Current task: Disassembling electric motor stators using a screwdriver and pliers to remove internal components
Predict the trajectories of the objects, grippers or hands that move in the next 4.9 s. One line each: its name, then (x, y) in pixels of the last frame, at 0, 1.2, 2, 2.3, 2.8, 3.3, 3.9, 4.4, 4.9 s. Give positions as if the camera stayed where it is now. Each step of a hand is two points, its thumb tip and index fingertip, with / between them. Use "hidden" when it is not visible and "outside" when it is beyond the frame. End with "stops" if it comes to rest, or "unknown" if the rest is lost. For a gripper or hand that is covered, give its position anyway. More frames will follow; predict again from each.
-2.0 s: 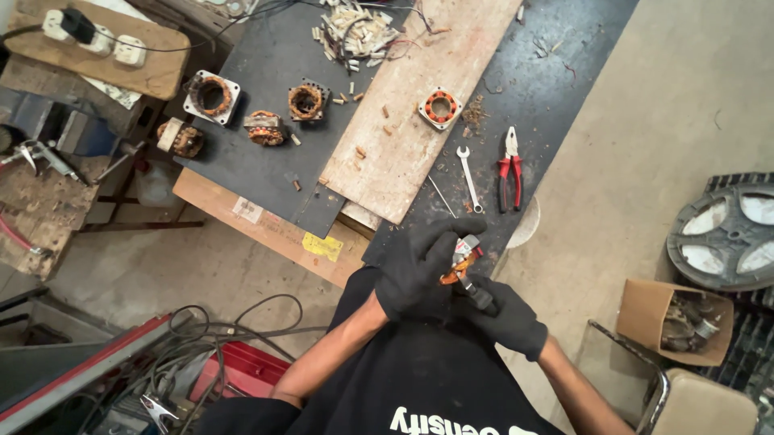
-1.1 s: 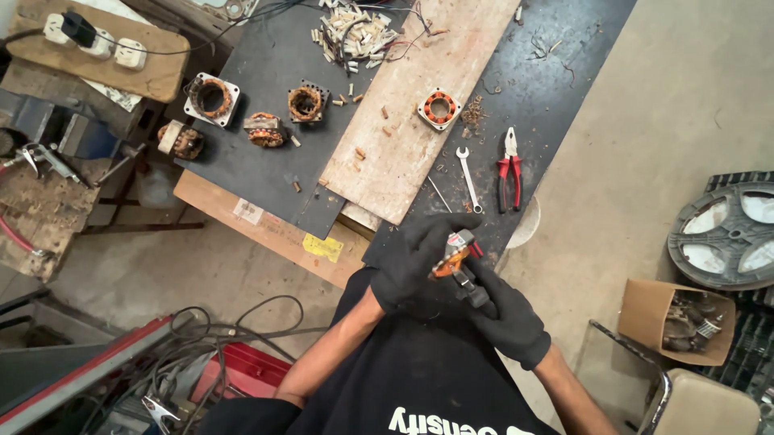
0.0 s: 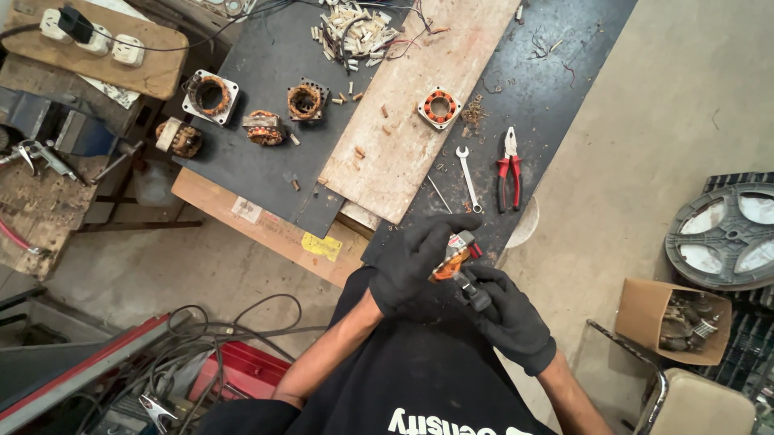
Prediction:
square stator with loose copper windings: (453, 256) (456, 256) (444, 245) (442, 239) (436, 241) (445, 253) (445, 248) (450, 251) (439, 238)
black-handled cutting pliers: (473, 291) (478, 293) (472, 291) (459, 283) (471, 285) (480, 305) (483, 303) (481, 297) (466, 279)
left hand: (447, 229)/(476, 224) (472, 275)/(477, 225) (446, 230)/(459, 209) (425, 217)/(450, 197) (413, 219)/(441, 198) (414, 211)/(455, 210) (425, 205)/(461, 210) (439, 207)/(458, 202) (462, 231)/(455, 204)
right hand: (471, 308)/(464, 283) (460, 306)/(474, 264) (456, 307)/(455, 292) (447, 280)/(451, 270) (467, 307)/(481, 274) (472, 326)/(478, 315) (478, 327)/(485, 313) (475, 323)/(481, 307) (448, 305)/(467, 268)

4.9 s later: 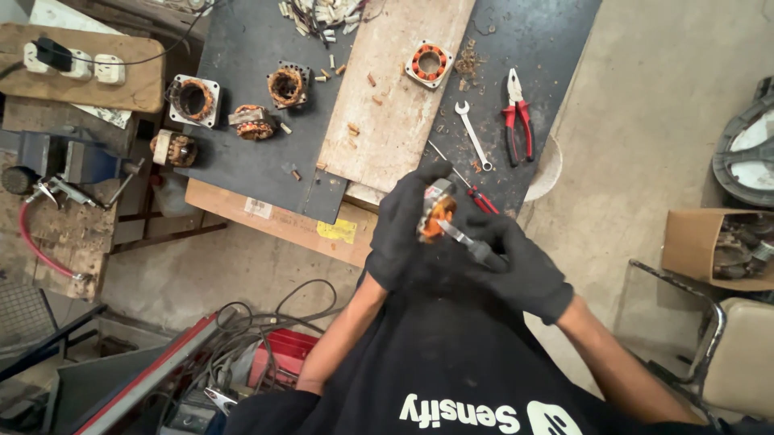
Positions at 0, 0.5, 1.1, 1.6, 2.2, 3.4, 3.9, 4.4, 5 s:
square stator with loose copper windings: (437, 211) (421, 202) (419, 190) (424, 192) (403, 185) (412, 210) (423, 225) (435, 233) (460, 239)
black-handled cutting pliers: (476, 248) (456, 221) (457, 182) (469, 197) (522, 232) (487, 240) stops
red-handled screwdriver: (466, 182) (466, 182) (466, 182) (466, 182) (466, 182) (470, 193) (502, 260) (502, 260) (514, 267)
left hand: (460, 200)/(448, 172) (417, 189)/(428, 179) (412, 189)/(428, 175) (419, 181)/(427, 172) (394, 176)/(406, 162) (392, 160)/(421, 182) (403, 188)/(429, 188) (441, 212)/(447, 186) (434, 201)/(481, 187)
right hand: (461, 277)/(477, 235) (443, 235)/(446, 220) (439, 233)/(445, 218) (449, 240)/(455, 226) (474, 263)/(477, 238) (473, 200)/(481, 193) (514, 278)/(509, 256) (520, 281)/(513, 256) (519, 275)/(508, 254)

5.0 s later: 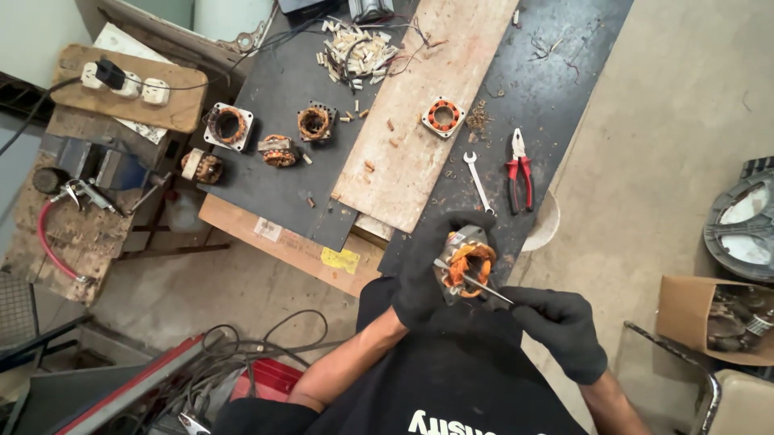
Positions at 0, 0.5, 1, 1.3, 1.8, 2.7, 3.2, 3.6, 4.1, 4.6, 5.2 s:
square stator with loose copper windings: (464, 263) (456, 252) (455, 263) (462, 273) (453, 274) (412, 235) (436, 240) (434, 258) (427, 276) (420, 261) (435, 315)
black-handled cutting pliers: (490, 260) (490, 260) (490, 260) (490, 260) (490, 260) (490, 260) (490, 260) (490, 260) (476, 254) (468, 251) (609, 249)
red-handled screwdriver: (510, 302) (477, 278) (492, 293) (508, 302) (502, 302) (500, 267) (508, 272) (498, 217) (475, 224) stops
left hand: (445, 226)/(486, 221) (460, 289)/(476, 201) (480, 305)/(470, 228) (485, 313)/(471, 234) (471, 304)/(463, 240) (433, 247)/(415, 195) (469, 289)/(418, 192) (439, 286)/(436, 210) (437, 266)/(438, 216) (416, 259)/(422, 206) (430, 282)/(464, 307)
right hand: (514, 310)/(505, 290) (490, 300)/(480, 300) (516, 318)/(500, 302) (528, 325)/(509, 317) (518, 323)/(499, 316) (520, 298)/(506, 282) (519, 294)/(508, 282) (500, 247)/(502, 225) (462, 258)/(467, 246) (459, 268)/(466, 259) (593, 296)/(572, 276)

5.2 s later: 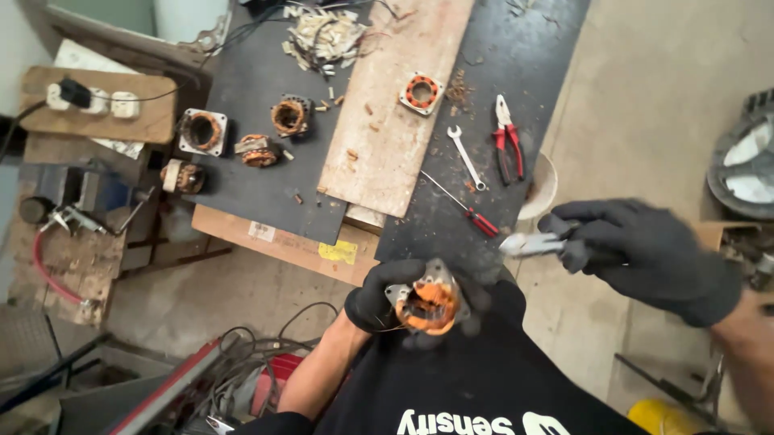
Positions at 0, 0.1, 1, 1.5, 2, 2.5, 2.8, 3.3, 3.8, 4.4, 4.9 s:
square stator with loose copper windings: (427, 302) (427, 316) (443, 332) (444, 330) (446, 329) (436, 329) (442, 330) (445, 334) stops
black-handled cutting pliers: (560, 244) (552, 260) (522, 290) (521, 284) (512, 283) (538, 274) (527, 287) (515, 302) (502, 303) (502, 304) (510, 305)
left hand: (418, 270)/(457, 290) (429, 276)/(477, 330) (462, 296)/(487, 354) (465, 295)/(487, 353) (464, 293)/(482, 354) (454, 290)/(478, 356) (463, 293)/(484, 357) (470, 297)/(482, 348) (467, 301)/(483, 364) stops
right hand: (587, 263)/(564, 246) (596, 262)/(562, 250) (600, 278)/(544, 287) (549, 304)/(517, 251) (546, 296)/(555, 274) (576, 283)/(583, 267) (557, 311)/(577, 283) (539, 318)/(561, 295) (557, 296)/(553, 287) (562, 302)/(546, 290) (558, 296)/(551, 284)

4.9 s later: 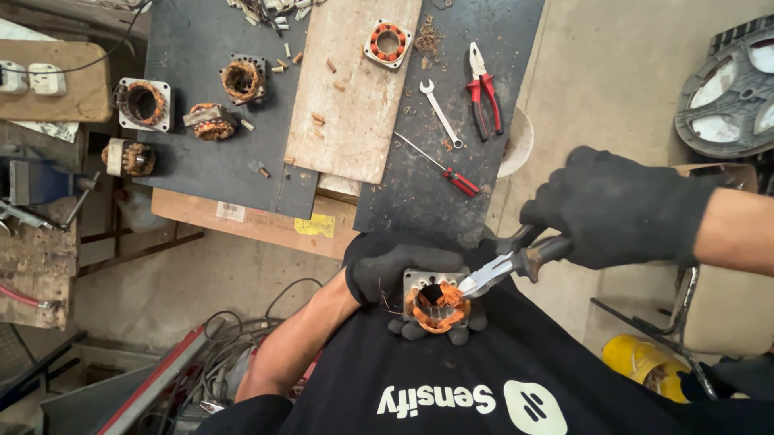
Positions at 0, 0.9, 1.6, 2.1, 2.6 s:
square stator with loose copper windings: (437, 302) (436, 271) (391, 194) stops
black-handled cutting pliers: (514, 260) (515, 240) (432, 221) (434, 218) (437, 214)
left hand: (457, 263)/(478, 326) (430, 230)/(462, 274) (377, 184)/(375, 178) (407, 200)/(387, 161) (405, 201)/(397, 165)
right hand: (549, 248)/(540, 236) (545, 240)/(543, 228) (437, 227)/(435, 211) (429, 230)/(434, 207) (439, 221)/(437, 209)

